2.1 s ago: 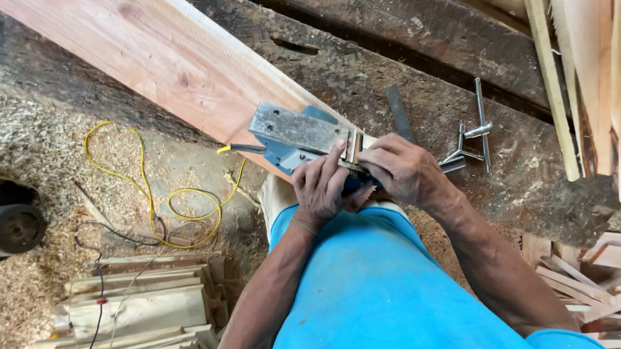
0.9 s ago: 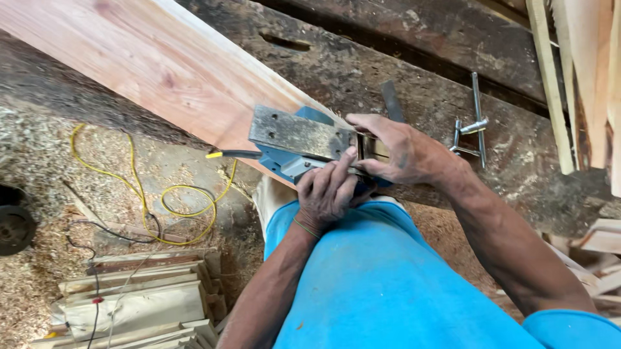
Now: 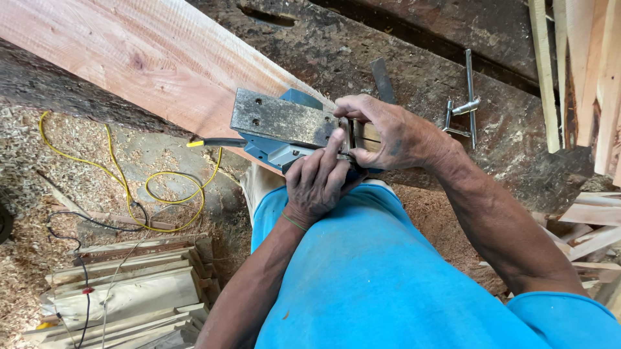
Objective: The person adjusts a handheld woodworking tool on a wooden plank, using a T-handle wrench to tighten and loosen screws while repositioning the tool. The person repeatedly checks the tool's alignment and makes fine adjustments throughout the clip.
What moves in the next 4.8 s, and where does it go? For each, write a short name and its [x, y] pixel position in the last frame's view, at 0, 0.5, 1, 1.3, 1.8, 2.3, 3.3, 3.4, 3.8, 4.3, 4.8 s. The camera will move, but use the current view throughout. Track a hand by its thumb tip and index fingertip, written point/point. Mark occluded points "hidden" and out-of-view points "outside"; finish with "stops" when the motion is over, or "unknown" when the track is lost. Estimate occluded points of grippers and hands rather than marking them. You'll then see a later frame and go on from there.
blue electric hand planer: [296, 129] [292, 126] [292, 128] [292, 127] [302, 138] [328, 144] [317, 160] [317, 154] [315, 153] [311, 175] [302, 170]
left hand: [367, 168]/[345, 155] [365, 183]/[344, 140] [364, 187]/[345, 140] [362, 186]/[348, 143] [368, 180]/[355, 154] [383, 191]/[380, 175] [359, 194]/[364, 183] [359, 187]/[361, 173] [362, 192]/[362, 186] [372, 204]/[346, 197] [376, 207]/[351, 205]
right hand: [355, 153]/[338, 106] [355, 154]/[339, 106] [356, 154]/[344, 108] [357, 155]/[344, 109] [365, 143]/[345, 133] [390, 129]/[378, 128] [366, 151]/[354, 143] [368, 144]/[353, 137] [378, 140]/[351, 136] [365, 162]/[342, 156] [368, 177]/[348, 172]

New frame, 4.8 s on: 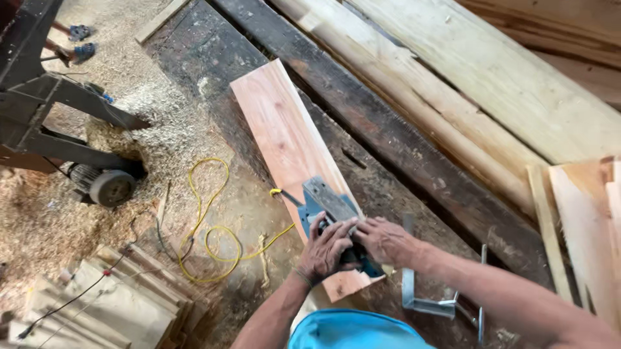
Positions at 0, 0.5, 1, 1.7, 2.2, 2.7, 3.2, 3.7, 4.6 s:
blue electric hand planer: [332, 215] [332, 215] [329, 220] [341, 216] [337, 220] [340, 217] [342, 218] [335, 207] [335, 198]
left hand: [359, 272]/[346, 251] [359, 267]/[344, 248] [354, 258]/[345, 237] [342, 250]/[337, 229] [341, 251]/[333, 233] [341, 243]/[328, 222] [344, 235]/[331, 214] [348, 239]/[337, 219] [357, 193]/[366, 188]
right hand: [364, 254]/[355, 242] [360, 254]/[354, 237] [352, 239]/[354, 230] [434, 347]/outside outside [426, 343]/outside [431, 337]/[431, 346] [417, 332]/[417, 331] [347, 220]/[353, 212]

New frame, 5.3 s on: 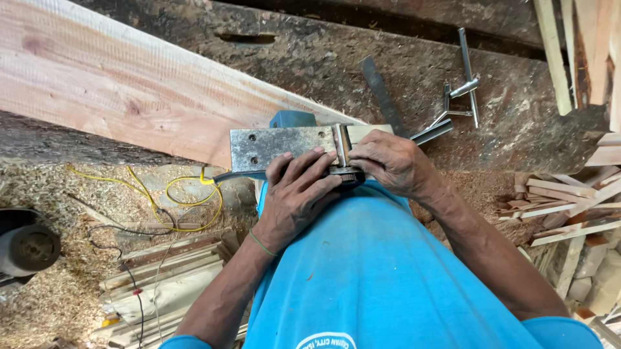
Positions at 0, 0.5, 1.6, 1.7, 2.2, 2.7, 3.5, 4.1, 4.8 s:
blue electric hand planer: [303, 147] [300, 147] [298, 147] [297, 146] [298, 148] [287, 151] [273, 157] [272, 150] [280, 153]
left hand: [336, 198]/[336, 182] [337, 197]/[336, 179] [336, 195]/[334, 179] [336, 195]/[334, 179] [336, 195]/[336, 181] [333, 191]/[340, 179] [331, 195]/[318, 182] stops
right hand: [356, 169]/[353, 158] [349, 166]/[343, 155] [346, 164]/[348, 155] [348, 165]/[351, 159] [355, 127]/[341, 116] [342, 169]/[322, 126] [334, 166]/[316, 130] [331, 163]/[309, 134] [333, 132]/[319, 119]

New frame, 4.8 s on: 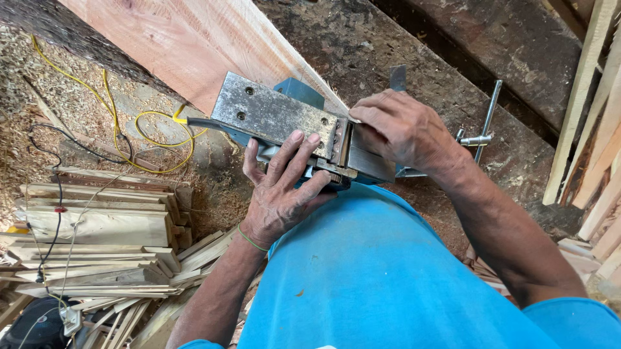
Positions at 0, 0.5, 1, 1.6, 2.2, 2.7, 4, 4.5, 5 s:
blue electric hand planer: [296, 128] [296, 123] [296, 121] [297, 121] [290, 124] [289, 121] [284, 124] [291, 129] [298, 146]
left hand: [332, 195]/[326, 177] [333, 194]/[325, 179] [332, 195]/[324, 177] [334, 193]/[325, 179] [335, 192]/[326, 177] [325, 204]/[334, 140] [321, 200]/[336, 152] [323, 208]/[340, 155] [340, 208]/[330, 180]
right hand: [361, 129]/[354, 110] [361, 124]/[344, 111] [359, 130]/[344, 120] [362, 127]/[345, 116] [342, 161]/[340, 106] [337, 165]/[336, 111] [340, 132]/[340, 120] [396, 114]/[392, 105] [457, 169]/[464, 155]

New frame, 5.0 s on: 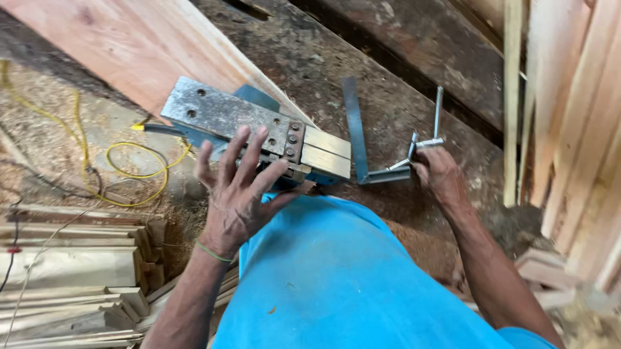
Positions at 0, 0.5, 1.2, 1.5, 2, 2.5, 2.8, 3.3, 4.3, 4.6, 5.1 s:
blue electric hand planer: [254, 131] [252, 151] [240, 148] [240, 144] [242, 137] [241, 134] [240, 133] [239, 133] [235, 132] stops
Y-shaped socket wrench: [409, 158] [412, 163] [414, 165] [443, 140] [369, 72] [334, 96] [324, 108] [321, 102] [316, 136] [309, 126] [300, 125]
left hand: [302, 194]/[287, 160] [306, 191]/[275, 185] [295, 191]/[258, 183] [295, 193]/[261, 181] [300, 183]/[270, 173] [300, 185]/[277, 172] [299, 186]/[277, 171] [300, 187]/[278, 171] [298, 186]/[274, 171] stops
right hand: [416, 164]/[420, 150] [412, 168]/[418, 158] [413, 178]/[408, 174] [449, 152]/[444, 141] [351, 92]/[348, 81] [334, 104]/[316, 106] [326, 115]/[305, 113] [330, 112]/[294, 112] [325, 143]/[297, 134] [320, 141]/[292, 144] [309, 121]/[311, 120]

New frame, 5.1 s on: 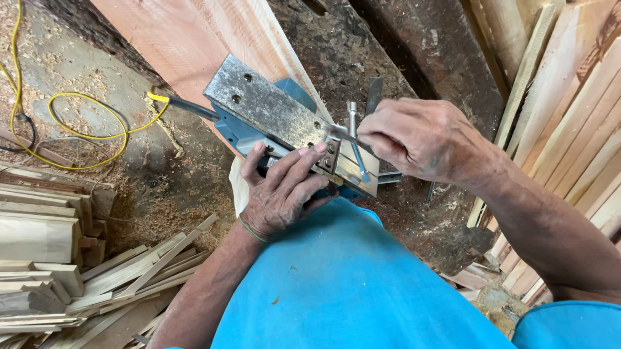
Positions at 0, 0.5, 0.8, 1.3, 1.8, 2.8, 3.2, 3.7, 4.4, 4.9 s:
blue electric hand planer: [283, 124] [287, 124] [290, 131] [290, 135] [292, 134] [286, 129] [284, 130] [289, 127] [304, 174] [303, 179]
Y-shaped socket wrench: [355, 139] [355, 12] [355, 12] [368, 32] [382, 116] [362, 108] [365, 109] [392, 96] [398, 188] [401, 185]
left hand: [333, 193]/[322, 177] [334, 192]/[321, 180] [342, 194]/[321, 183] [349, 199]/[310, 196] [349, 199]/[326, 190] [348, 196]/[324, 188] [347, 194]/[323, 188] [344, 192]/[321, 185] [327, 216]/[303, 197] [322, 209]/[296, 192]
right hand: [374, 138]/[375, 138] [348, 147]/[340, 133] [346, 106]/[350, 108] [372, 45]/[366, 49] [367, 132]/[361, 126] [348, 132]/[346, 133] [348, 136]/[345, 137] [371, 114]/[364, 113] [373, 200]/[385, 189] [359, 200]/[370, 189]

